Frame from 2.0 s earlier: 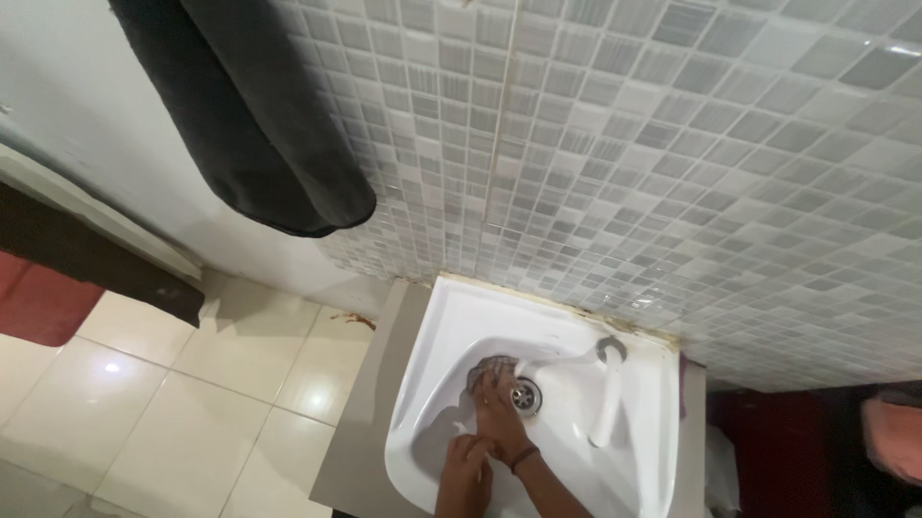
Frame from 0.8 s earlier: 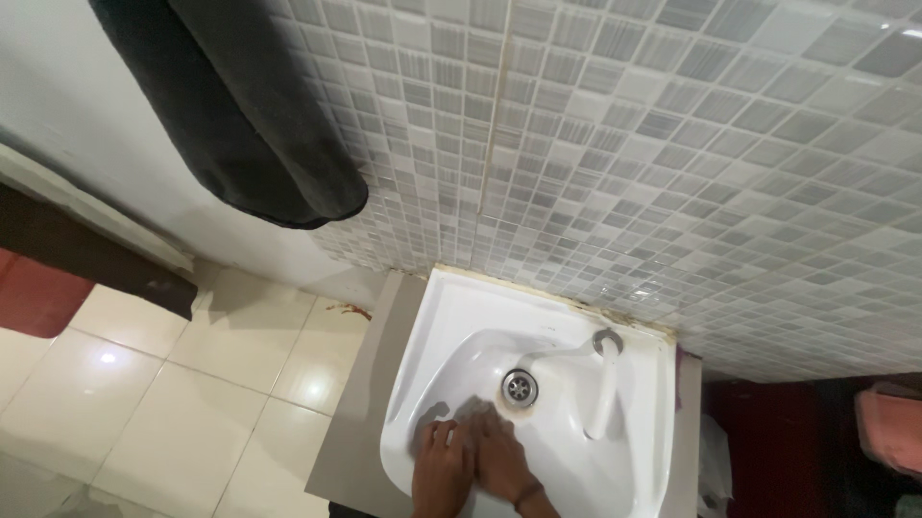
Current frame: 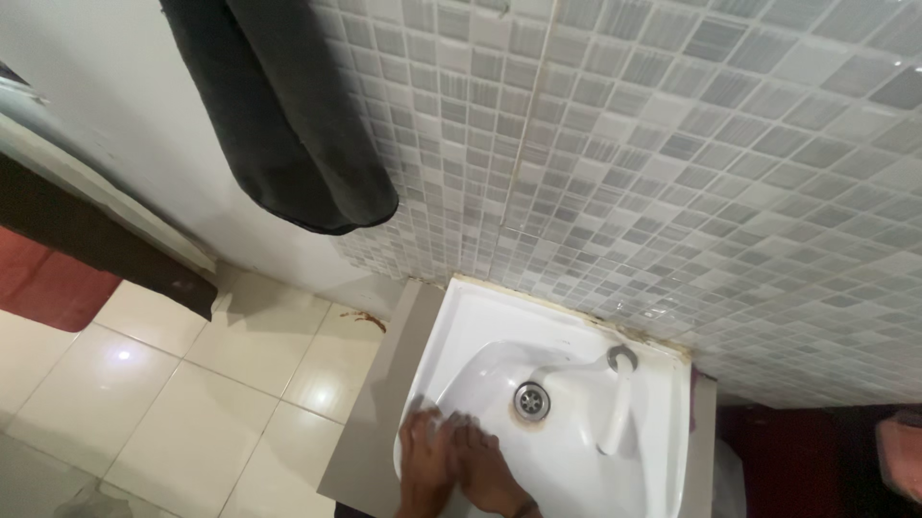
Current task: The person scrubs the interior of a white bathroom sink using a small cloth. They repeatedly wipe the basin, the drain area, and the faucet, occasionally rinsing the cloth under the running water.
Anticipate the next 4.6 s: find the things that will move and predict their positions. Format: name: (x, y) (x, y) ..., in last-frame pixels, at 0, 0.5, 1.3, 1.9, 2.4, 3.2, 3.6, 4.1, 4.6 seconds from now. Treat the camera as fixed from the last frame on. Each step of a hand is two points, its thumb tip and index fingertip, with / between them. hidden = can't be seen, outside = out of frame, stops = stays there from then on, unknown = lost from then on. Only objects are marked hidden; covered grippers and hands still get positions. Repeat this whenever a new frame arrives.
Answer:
small grey scrubbing cloth: (457, 424) (496, 366) (470, 384) (501, 349) (526, 311) (518, 320) (452, 365) (453, 355) (470, 312)
left hand: (447, 437)/(446, 417) (440, 422)/(436, 393) (437, 420)/(433, 392) (437, 421)/(435, 395) (440, 420)/(436, 395) (441, 420)/(436, 398) (438, 420)/(428, 393) stops
right hand: (463, 467)/(457, 424) (472, 399)/(494, 364) (451, 416)/(474, 375) (495, 374)/(508, 341) (529, 334)/(526, 309) (517, 332)/(515, 323) (454, 380)/(452, 375) (459, 364)/(459, 359) (475, 327)/(464, 312)

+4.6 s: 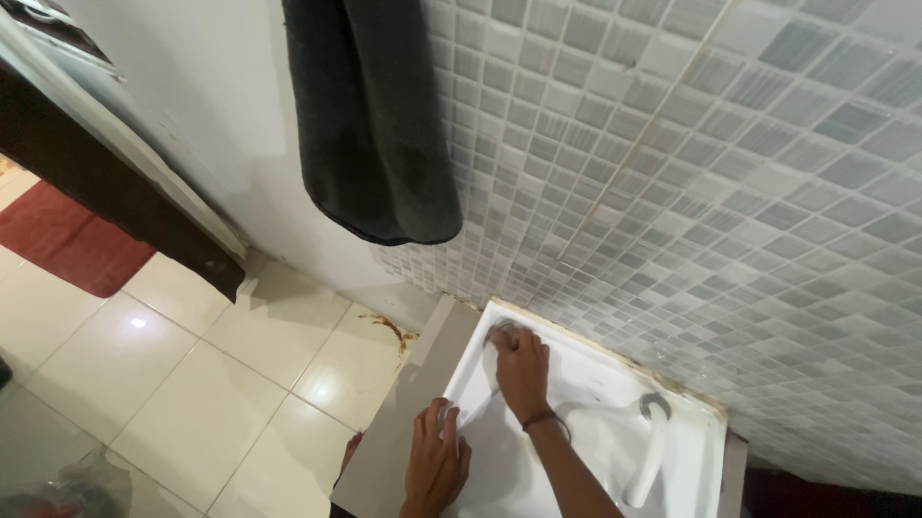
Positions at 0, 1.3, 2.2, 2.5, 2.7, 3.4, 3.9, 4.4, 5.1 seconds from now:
small grey scrubbing cloth: (500, 334) (490, 385) (458, 416) (449, 438) (434, 451) (430, 458) (450, 515) (453, 504) (481, 364)
left hand: (461, 442)/(454, 410) (412, 441)/(427, 441) (412, 438)/(422, 436) (412, 437)/(423, 434) (407, 437)/(423, 431) (398, 433)/(429, 437) (399, 434)/(426, 435) (416, 446)/(418, 430) (447, 437)/(441, 407)
right hand: (503, 349)/(495, 333) (489, 403)/(485, 387) (458, 434)/(452, 421) (443, 443)/(449, 448) (436, 461)/(436, 459) (426, 484)/(417, 476) outside outside (479, 374)/(478, 366)

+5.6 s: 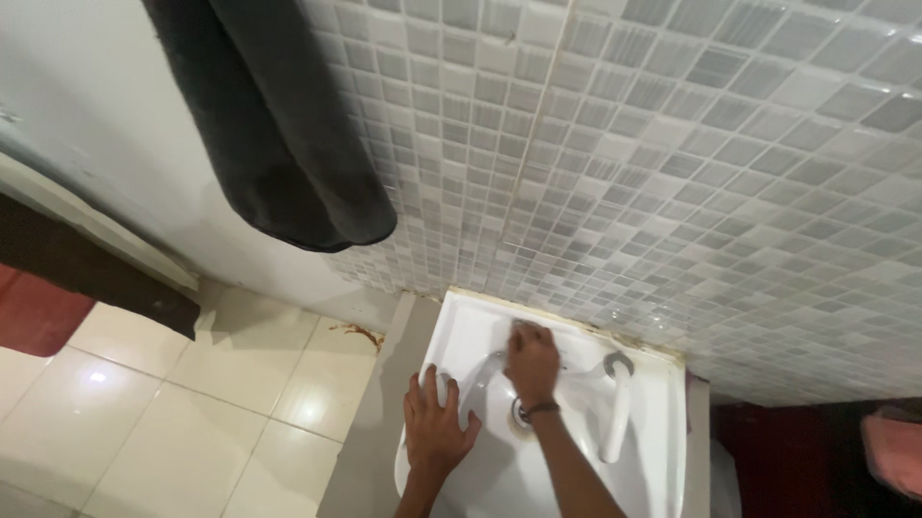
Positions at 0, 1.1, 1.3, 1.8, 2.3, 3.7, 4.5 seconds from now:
small grey scrubbing cloth: (521, 331) (486, 321) (556, 345) (523, 339) (560, 344) (463, 313) (471, 335)
left hand: (468, 413)/(449, 382) (468, 422)/(449, 385) (467, 422)/(450, 387) (467, 430)/(453, 389) (466, 427)/(451, 387) (450, 427)/(446, 384) (464, 436)/(441, 379)
right hand: (510, 334)/(514, 328) (475, 342)/(479, 322) (543, 353)/(547, 339) (516, 345)/(522, 335) (551, 361)/(554, 339) (471, 334)/(455, 320) (481, 352)/(467, 335)

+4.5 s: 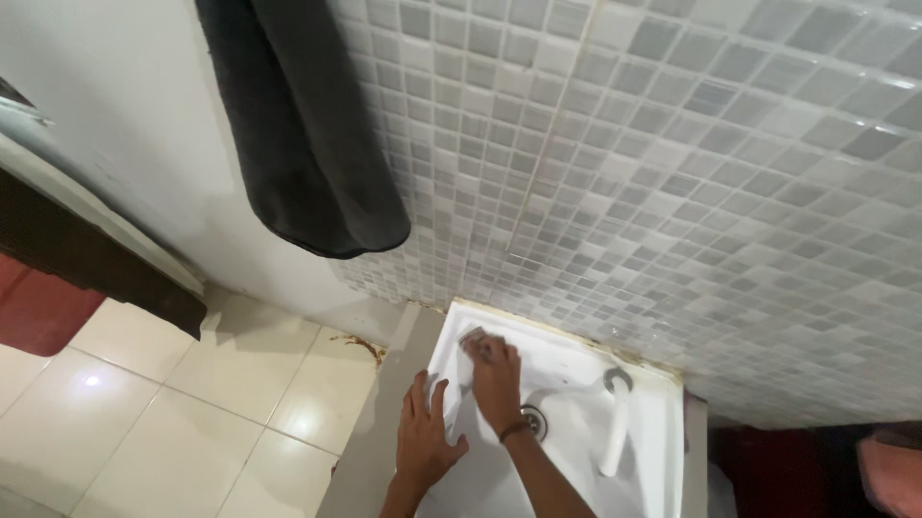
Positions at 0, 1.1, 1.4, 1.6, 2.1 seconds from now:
small grey scrubbing cloth: (474, 341) (586, 380) (586, 379) (579, 381) (620, 388)
left hand: (463, 439)/(443, 382) (577, 398)/(595, 371) (574, 392)/(594, 370) (566, 404)/(592, 386) (620, 400)/(626, 379)
right hand: (482, 358)/(470, 341) (682, 485)/(692, 464) (646, 455)/(673, 442) (649, 457)/(680, 443) (653, 459)/(683, 443)

